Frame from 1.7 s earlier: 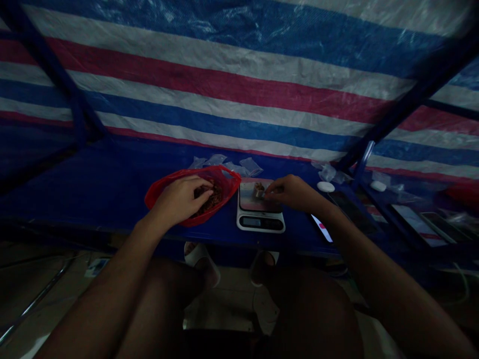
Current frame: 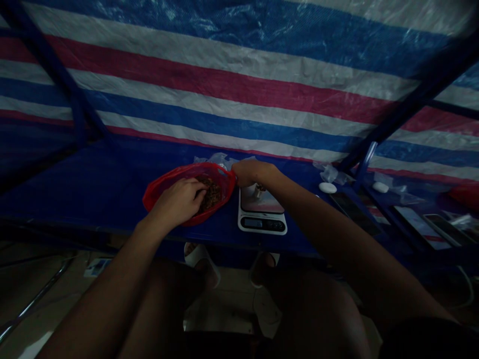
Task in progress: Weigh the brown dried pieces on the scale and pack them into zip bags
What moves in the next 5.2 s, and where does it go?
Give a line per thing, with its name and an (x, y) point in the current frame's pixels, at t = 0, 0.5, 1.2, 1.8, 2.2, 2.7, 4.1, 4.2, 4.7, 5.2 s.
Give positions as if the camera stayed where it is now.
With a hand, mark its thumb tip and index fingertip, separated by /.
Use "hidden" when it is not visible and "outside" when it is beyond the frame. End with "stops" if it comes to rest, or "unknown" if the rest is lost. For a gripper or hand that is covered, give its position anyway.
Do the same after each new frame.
left hand: (205, 191)/(208, 192) (204, 197)/(210, 192) (211, 198)/(214, 192) (207, 193)/(212, 192) (210, 190)/(217, 189) (210, 190)/(217, 188) (207, 186)/(210, 185) (206, 186)/(209, 186) (208, 191)/(209, 186) (203, 201)/(205, 194)
right hand: (235, 186)/(236, 183) (232, 182)/(230, 181) (266, 180)/(261, 186) (269, 182)/(261, 185) (269, 181)/(263, 182) (245, 183)/(241, 186) (249, 180)/(244, 181) (263, 180)/(257, 181) (266, 185)/(259, 187) (268, 175)/(261, 174)

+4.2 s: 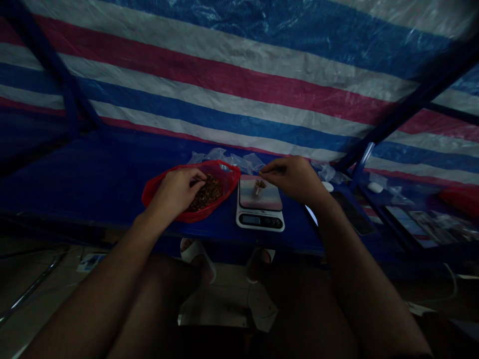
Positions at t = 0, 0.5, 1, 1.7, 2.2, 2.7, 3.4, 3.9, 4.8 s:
left hand: (204, 182)/(207, 181) (206, 186)/(207, 181) (201, 197)/(203, 190) (204, 184)/(208, 184) (247, 167)/(254, 163) (262, 177)/(269, 174) (259, 183)/(267, 178) (260, 181)/(266, 174) (267, 168)/(265, 163)
right hand: (262, 177)/(256, 178) (264, 182)/(258, 184) (268, 172)/(260, 171) (267, 167)/(262, 170) (251, 168)/(248, 166) (262, 177)/(264, 176) (264, 181)/(261, 182) (267, 175)/(263, 176) (261, 172)/(260, 169)

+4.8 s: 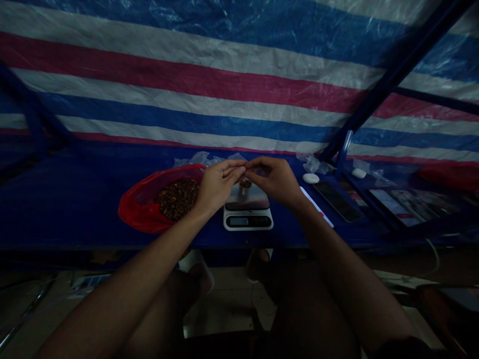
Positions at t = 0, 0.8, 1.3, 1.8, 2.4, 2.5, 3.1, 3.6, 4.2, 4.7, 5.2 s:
left hand: (248, 168)/(246, 163) (243, 178)/(247, 175) (242, 175)/(248, 172) (184, 208)/(186, 200) (197, 196)/(206, 194) (213, 192)/(219, 189) (241, 181)/(252, 177) (240, 182)/(252, 174) (240, 182)/(252, 171) (222, 184)/(230, 183) (207, 203)/(213, 200)
right hand: (243, 173)/(242, 170) (249, 178)/(241, 185) (251, 175)/(242, 177) (253, 172)/(246, 172) stops

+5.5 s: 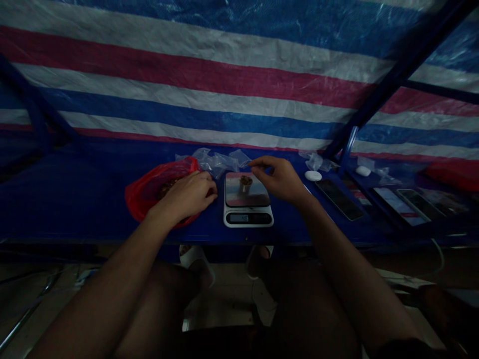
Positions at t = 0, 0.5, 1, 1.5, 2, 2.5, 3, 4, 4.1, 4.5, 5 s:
small clear zip bag: (228, 164) (228, 164) (228, 164) (228, 164) (228, 164) (228, 164) (231, 165) (228, 182) stops
left hand: (215, 194)/(215, 196) (242, 173)/(242, 170) (230, 174)/(233, 175) (229, 175)/(233, 176) (215, 181)/(223, 175) (218, 174)/(227, 153) (234, 169)/(243, 164) (226, 186)/(231, 169) (226, 187)/(232, 170) (233, 191)/(240, 172) (238, 191)/(239, 169)
right hand: (253, 169)/(246, 167) (238, 172)/(237, 165) (251, 173)/(247, 169) (251, 172)/(245, 171) (261, 166)/(253, 163) (261, 163)/(254, 162) (260, 167)/(253, 164) (248, 191)/(245, 175) (246, 189)/(244, 178) (246, 187)/(241, 179) (245, 186)/(240, 178)

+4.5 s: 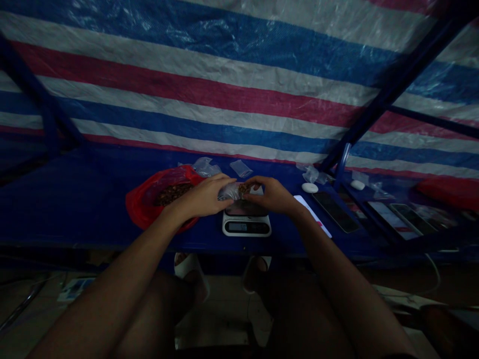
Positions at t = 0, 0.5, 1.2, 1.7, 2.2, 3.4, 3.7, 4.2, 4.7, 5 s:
small clear plastic cup: (245, 190) (245, 189) (244, 189) (242, 184) (242, 181) (247, 170) (248, 186) (245, 194) stops
small clear zip bag: (229, 191) (230, 190) (230, 190) (229, 188) (230, 186) (228, 179) (218, 171) (219, 172) stops
left hand: (232, 199)/(240, 182) (238, 200)/(239, 179) (239, 198)/(240, 178) (240, 195)/(239, 172) (241, 194)/(240, 173) (238, 189)/(234, 167) (228, 173)/(221, 159) (229, 172)/(216, 163) unknown
right hand: (245, 197)/(240, 188) (245, 196)/(240, 187) (241, 196)/(235, 186) (244, 191)/(237, 181) (243, 187)/(236, 175) (247, 176)/(254, 164) (248, 192)/(243, 178) (244, 197)/(242, 186) (247, 183)/(246, 173) (245, 180)/(244, 173)

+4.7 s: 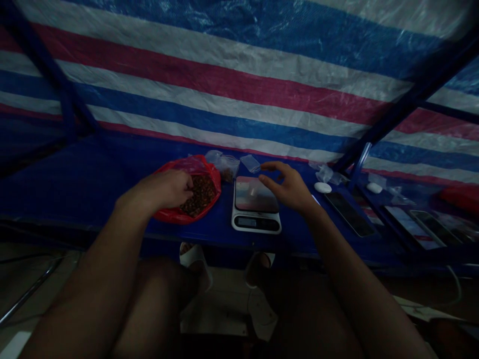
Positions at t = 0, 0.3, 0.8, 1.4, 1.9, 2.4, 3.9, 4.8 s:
right hand: (259, 177)/(258, 168) (257, 175)/(256, 167) (258, 176)/(256, 171) (270, 195)/(278, 194) (272, 226)/(288, 229) (273, 220)/(288, 228) (272, 176)/(268, 178) (272, 177)/(268, 178)

